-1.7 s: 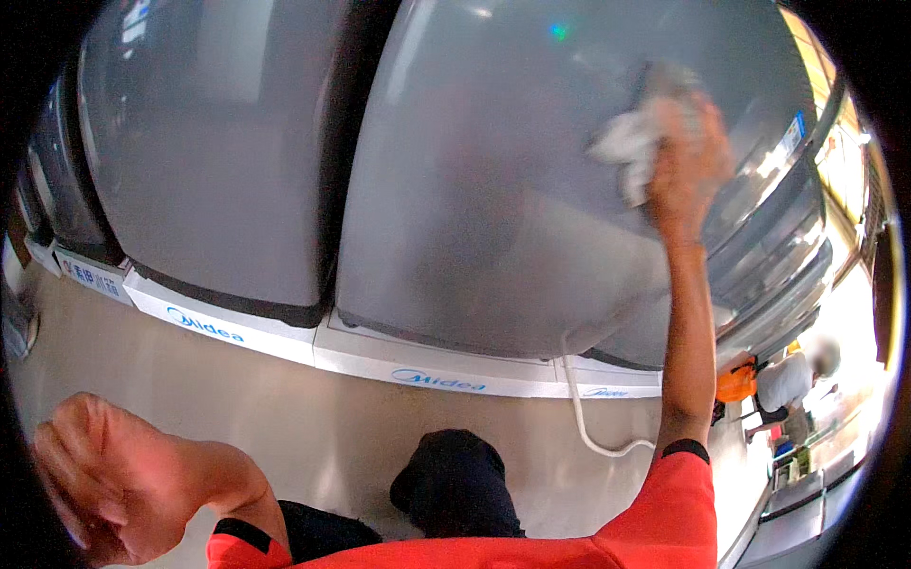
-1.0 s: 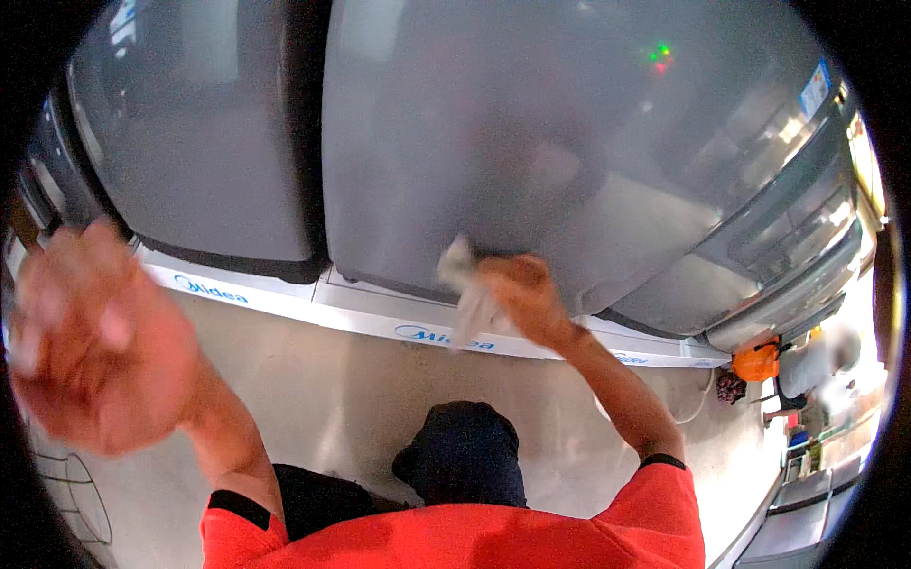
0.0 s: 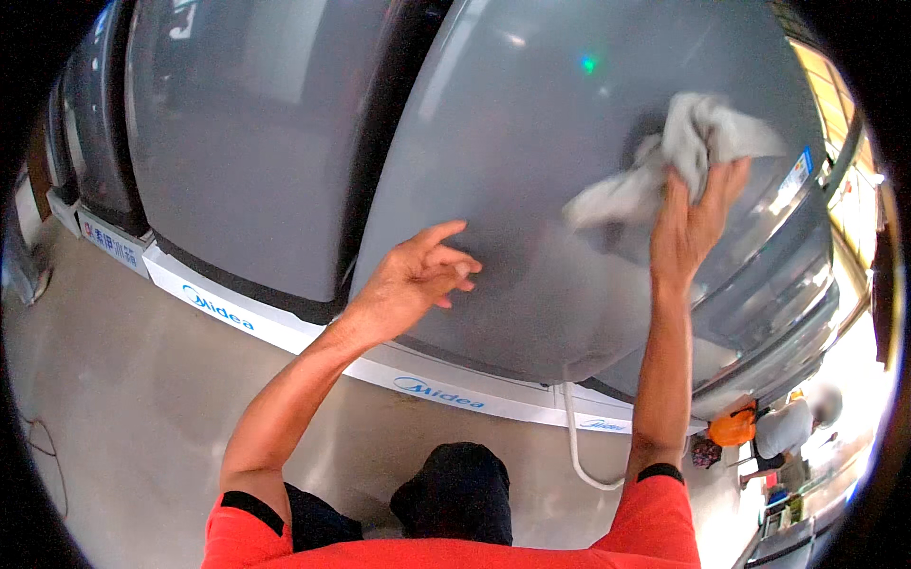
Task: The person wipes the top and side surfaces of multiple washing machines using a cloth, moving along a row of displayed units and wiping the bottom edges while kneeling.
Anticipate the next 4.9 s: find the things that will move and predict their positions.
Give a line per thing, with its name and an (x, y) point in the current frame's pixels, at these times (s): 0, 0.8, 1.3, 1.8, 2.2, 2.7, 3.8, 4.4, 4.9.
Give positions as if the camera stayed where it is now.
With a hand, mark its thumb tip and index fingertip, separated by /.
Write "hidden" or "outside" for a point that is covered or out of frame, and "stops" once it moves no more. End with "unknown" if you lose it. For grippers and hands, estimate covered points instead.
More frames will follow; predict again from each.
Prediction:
white-grey cleaning cloth: (683, 149) (530, 199) (441, 236) (773, 165) (679, 301) (675, 322) (471, 353) (371, 353) (213, 218)
left hand: (465, 272)/(464, 227) (432, 274)/(438, 278) (433, 275)/(433, 283) (429, 272)/(426, 279) (438, 284)/(436, 291) (429, 278)/(423, 283) (464, 343)/(455, 339) (374, 335)/(380, 349) (182, 205)/(203, 193)

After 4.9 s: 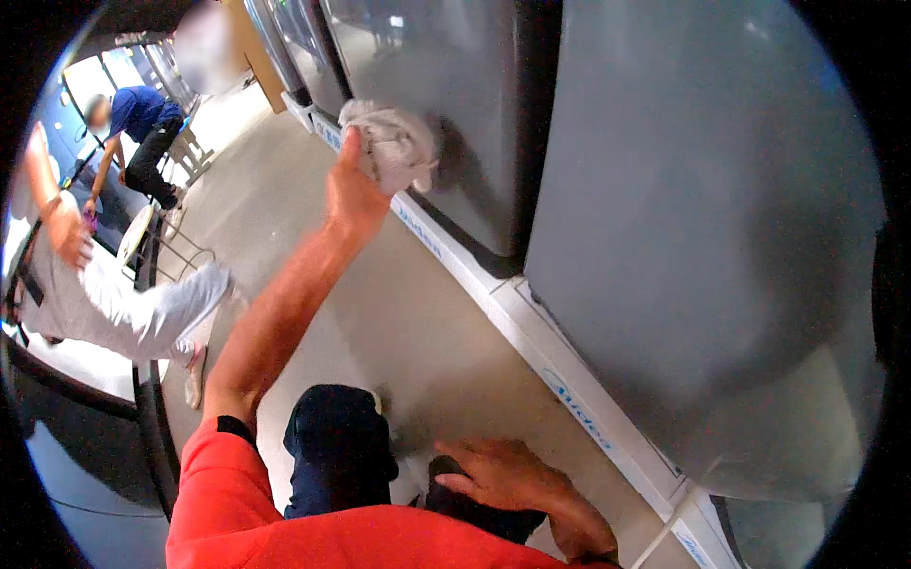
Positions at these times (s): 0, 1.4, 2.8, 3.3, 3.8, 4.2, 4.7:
white-grey cleaning cloth: (390, 145) (373, 139) (464, 280) (482, 309) (545, 353) (555, 360) (519, 349)
left hand: (352, 129)/(384, 121) (366, 136)/(376, 132) (466, 297)/(467, 272) (477, 317)/(499, 313) (546, 370)/(573, 375) (549, 361)/(571, 358) (525, 338)/(523, 340)
right hand: (443, 482)/(433, 443) (471, 441)/(487, 419) (441, 432)/(459, 414) (440, 424)/(461, 404) (439, 424)/(455, 405) (450, 436)/(467, 418) (543, 412)/(560, 392)

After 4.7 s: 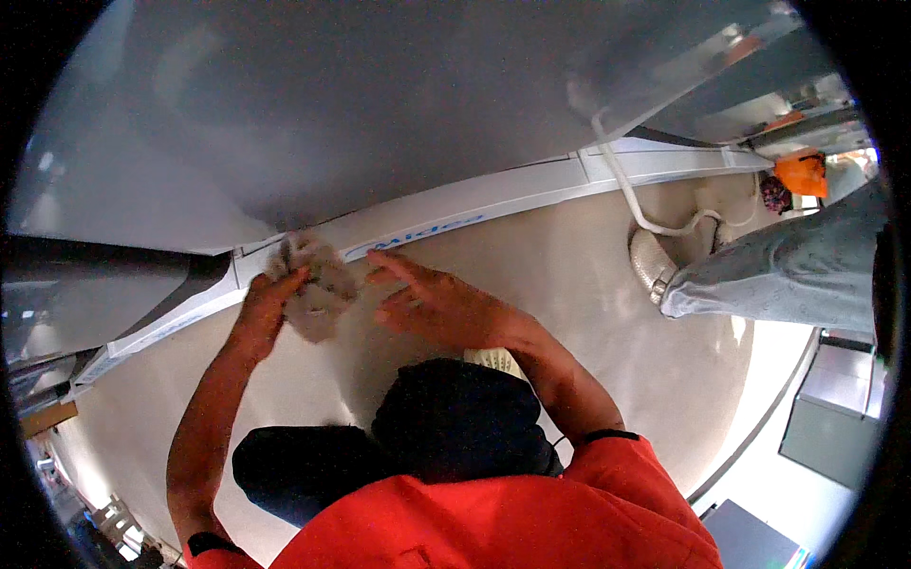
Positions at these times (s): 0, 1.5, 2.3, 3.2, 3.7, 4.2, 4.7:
white-grey cleaning cloth: (313, 282) (567, 170) (494, 195) (481, 229) (562, 210) (440, 241) (411, 244)
left hand: (300, 274)/(308, 270) (369, 317)/(370, 296) (342, 299)/(340, 266) (323, 277)/(293, 228) (320, 276)/(289, 232) (325, 278)/(306, 235) (319, 268)/(316, 242)
right hand: (379, 309)/(370, 269) (553, 190)/(558, 172) (484, 219)/(484, 189) (493, 214)/(474, 206) (586, 189)/(564, 179) (452, 218)/(439, 217) (414, 259)/(399, 245)

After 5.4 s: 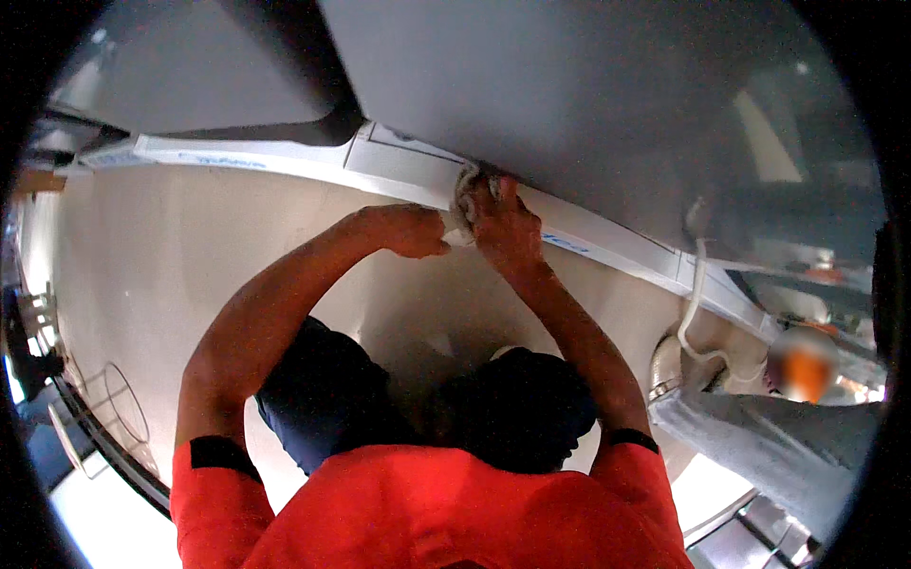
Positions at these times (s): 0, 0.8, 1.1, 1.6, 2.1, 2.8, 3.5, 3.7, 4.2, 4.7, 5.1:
white-grey cleaning cloth: (467, 203) (464, 198) (490, 210) (497, 215) (506, 214) (503, 210) (284, 197) (232, 184) (222, 160) (215, 167) (232, 157)
left hand: (443, 254)/(422, 247) (449, 259)/(418, 266) (459, 259)/(427, 264) (456, 265)/(425, 266) (454, 264)/(427, 261) (457, 239)/(457, 241) (260, 193)/(285, 183) (216, 185)/(232, 171) (219, 141)/(241, 147) (220, 147)/(241, 148) (248, 150)/(253, 149)
right hand: (482, 216)/(479, 185) (487, 214)/(469, 182) (506, 225)/(489, 191) (516, 233)/(492, 195) (513, 226)/(499, 193) (526, 198)/(505, 192) (467, 216)/(453, 180) (443, 203)/(421, 165) (448, 190)/(432, 154) (443, 196)/(428, 154) (449, 190)/(435, 152)

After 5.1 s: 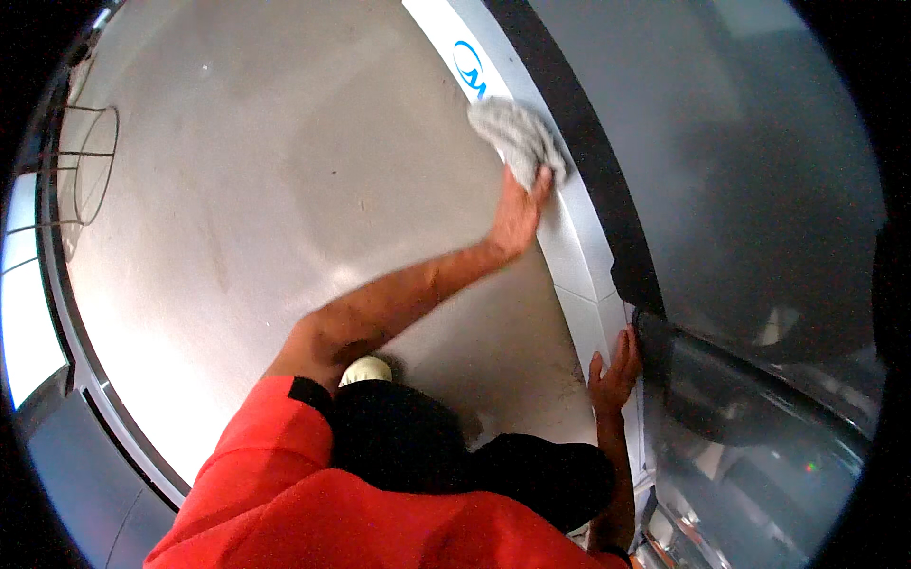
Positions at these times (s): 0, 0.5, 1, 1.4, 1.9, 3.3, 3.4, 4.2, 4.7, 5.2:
white-grey cleaning cloth: (517, 138) (497, 72) (478, 43) (489, 48) (582, 278) (622, 453) (622, 439) (604, 463) (591, 408) (611, 470)
left hand: (552, 174)/(531, 153) (521, 97)/(513, 70) (485, 65)/(492, 46) (497, 64)/(502, 43) (559, 293)/(586, 277) (601, 403)/(614, 390) (601, 400)/(617, 394) (595, 412)/(619, 423) (595, 417)/(620, 424) (594, 425)/(621, 429)
right hand: (601, 353)/(624, 331) (598, 354)/(622, 331) (599, 353)/(621, 331) (597, 352)/(620, 330) (589, 349)/(615, 323) (614, 453)/(629, 454) (607, 439)/(633, 442) (616, 478)/(617, 473) (600, 414)/(600, 399) (616, 473)/(616, 472)

